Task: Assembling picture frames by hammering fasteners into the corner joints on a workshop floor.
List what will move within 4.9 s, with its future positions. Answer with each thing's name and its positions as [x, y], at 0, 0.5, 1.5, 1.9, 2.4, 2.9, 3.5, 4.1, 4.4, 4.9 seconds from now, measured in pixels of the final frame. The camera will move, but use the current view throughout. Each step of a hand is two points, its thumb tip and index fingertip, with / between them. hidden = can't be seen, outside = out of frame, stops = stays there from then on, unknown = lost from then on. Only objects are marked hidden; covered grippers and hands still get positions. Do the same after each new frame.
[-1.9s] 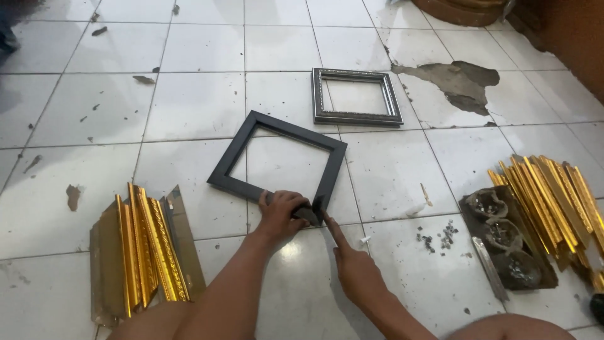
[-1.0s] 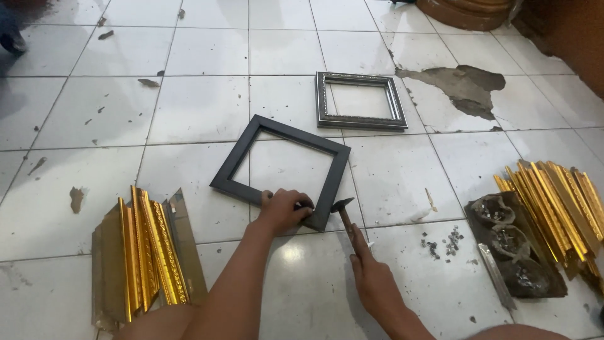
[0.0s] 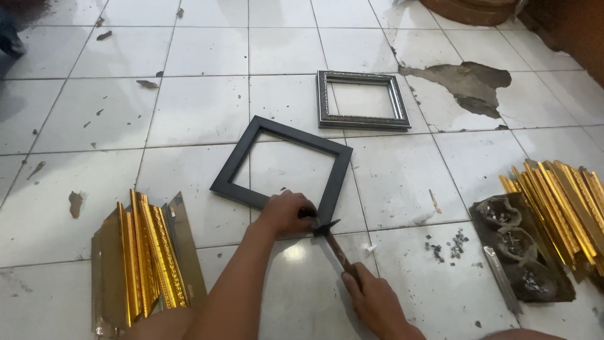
black-backed picture frame with silver front: [281, 174] [283, 177] [292, 187] [292, 182] [289, 171] stops
small hammer with wooden handle: [343, 263] [337, 294] [330, 323] stops
left hand: [315, 224]/[314, 215] [305, 229]/[305, 227] [304, 251]/[309, 231] [304, 243]/[315, 223] [284, 225]/[295, 213] [286, 225]/[298, 213] stops
right hand: [342, 276]/[346, 278] [330, 306]/[344, 314] [434, 256]/[436, 247] [412, 254]/[416, 249] [342, 251]/[344, 243] [317, 219]/[316, 212] [318, 222]/[317, 206] [324, 205]/[319, 204] [339, 214]/[338, 211] [322, 207]/[324, 201]

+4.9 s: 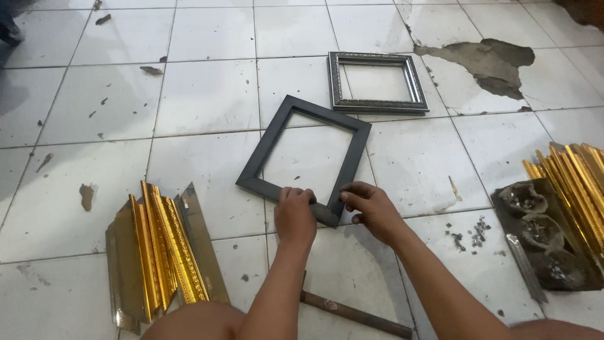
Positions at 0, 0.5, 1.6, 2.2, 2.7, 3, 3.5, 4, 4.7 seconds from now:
small hammer with wooden handle: [349, 313] [349, 313] [349, 313] [348, 281] [367, 245] [366, 244] [366, 240] [371, 231] [367, 236]
left hand: [304, 215]/[313, 203] [305, 214]/[313, 203] [303, 212]/[316, 204] [309, 202]/[279, 177] [314, 206]/[272, 179] [314, 206]/[267, 181] stops
right hand: [340, 196]/[341, 190] [338, 209]/[328, 201] [336, 259]/[339, 254] [354, 297]/[358, 294] [373, 263]/[357, 222] [370, 263]/[358, 225] [368, 258]/[355, 217] [372, 254]/[369, 214] [367, 256]/[366, 216]

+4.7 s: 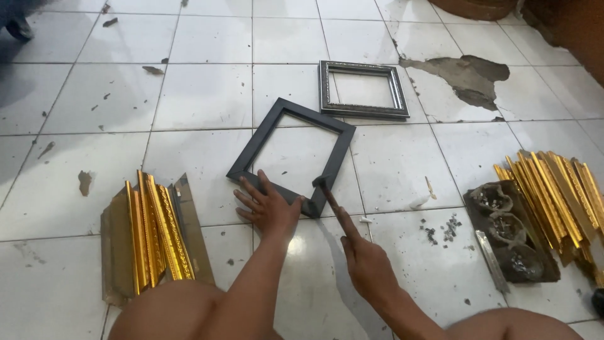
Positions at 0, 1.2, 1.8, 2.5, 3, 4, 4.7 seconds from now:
black-backed picture frame with silver front: [292, 156] [292, 157] [291, 162] [285, 166] [285, 166] [281, 164] [278, 138]
small hammer with wooden handle: [347, 226] [343, 236] [348, 240] [348, 240] [348, 240] [345, 255] [344, 254]
left hand: [301, 198]/[257, 172] [301, 199]/[257, 174] [303, 204]/[308, 206] [300, 196]/[305, 192] [306, 200]/[304, 203] [319, 220]/[308, 190] [253, 182]/[264, 166]
right hand: [346, 243]/[346, 205] [341, 252]/[335, 217] [350, 243]/[348, 231] [349, 242]/[347, 232] [349, 242]/[348, 231] [333, 273]/[340, 246] [264, 193]/[275, 169]

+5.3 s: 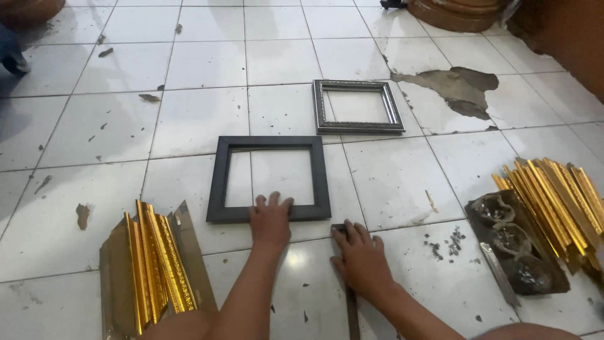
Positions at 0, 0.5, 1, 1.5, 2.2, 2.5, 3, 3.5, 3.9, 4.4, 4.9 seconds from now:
black-backed picture frame with silver front: [269, 178] [291, 177] [296, 174] stops
small hammer with wooden handle: [350, 281] [338, 309] [338, 309] [338, 309] [338, 309] [338, 309] [343, 309] [358, 240] [352, 239] [351, 244] [349, 251]
left hand: [276, 223]/[291, 202] [306, 233]/[313, 213] [326, 256]/[327, 228] [323, 257]/[318, 226] [324, 256]/[319, 225] [325, 257]/[319, 225] [323, 257]/[320, 226] [328, 263]/[327, 229] stops
right hand: [334, 259]/[333, 228] [388, 258]/[389, 255] [432, 244]/[429, 244] [364, 241]/[362, 238] [324, 217]/[324, 216] [323, 218]/[323, 216] [344, 335]/[346, 297] [360, 258]/[361, 223] [353, 259]/[348, 224] [352, 263]/[348, 227] [348, 264]/[339, 228]

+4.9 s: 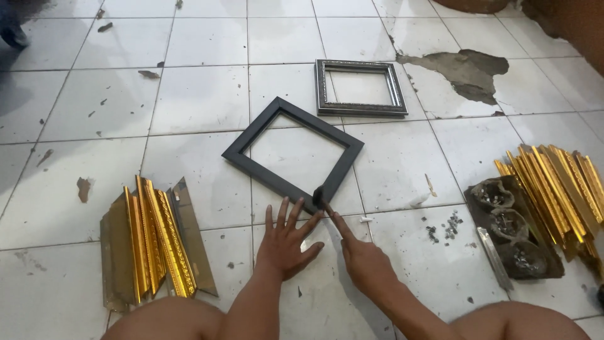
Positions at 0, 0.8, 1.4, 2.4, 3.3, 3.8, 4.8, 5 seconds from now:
small hammer with wooden handle: [344, 232] [344, 233] [346, 228] [353, 272] stops
right hand: [342, 244]/[335, 210] [340, 244]/[332, 208] [342, 242]/[339, 205] [316, 196]/[316, 194] [323, 193]/[318, 194] [316, 196]/[317, 194] [313, 189]/[316, 193] [318, 198]/[318, 197]

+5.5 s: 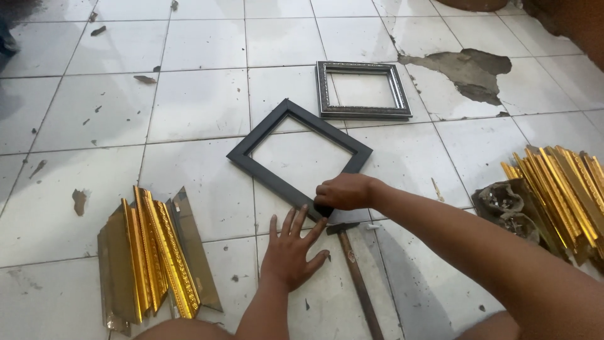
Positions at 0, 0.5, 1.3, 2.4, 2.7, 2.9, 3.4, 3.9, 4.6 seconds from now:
black-backed picture frame with silver front: [299, 159] [302, 158] [302, 158] [305, 160] [307, 163] [304, 161] [285, 157] [290, 179] [291, 158]
small hammer with wooden handle: [358, 279] [358, 279] [358, 279] [358, 279] [358, 279] [358, 279] [358, 279] [352, 277] [345, 276]
left hand: [330, 252]/[326, 217] [331, 252]/[329, 217] [330, 251]/[328, 217] [330, 251]/[330, 219] [335, 230]/[323, 229] [348, 212]/[338, 179] [272, 166]/[297, 182] [234, 230]/[278, 231] [305, 202]/[308, 191]
right hand: [331, 200]/[324, 202] [326, 183]/[318, 184] [328, 209]/[319, 203] [339, 211]/[326, 211] [344, 230]/[352, 227] [370, 237]/[377, 271] [349, 189]/[303, 198] [343, 200]/[334, 210] [332, 273]/[331, 253]

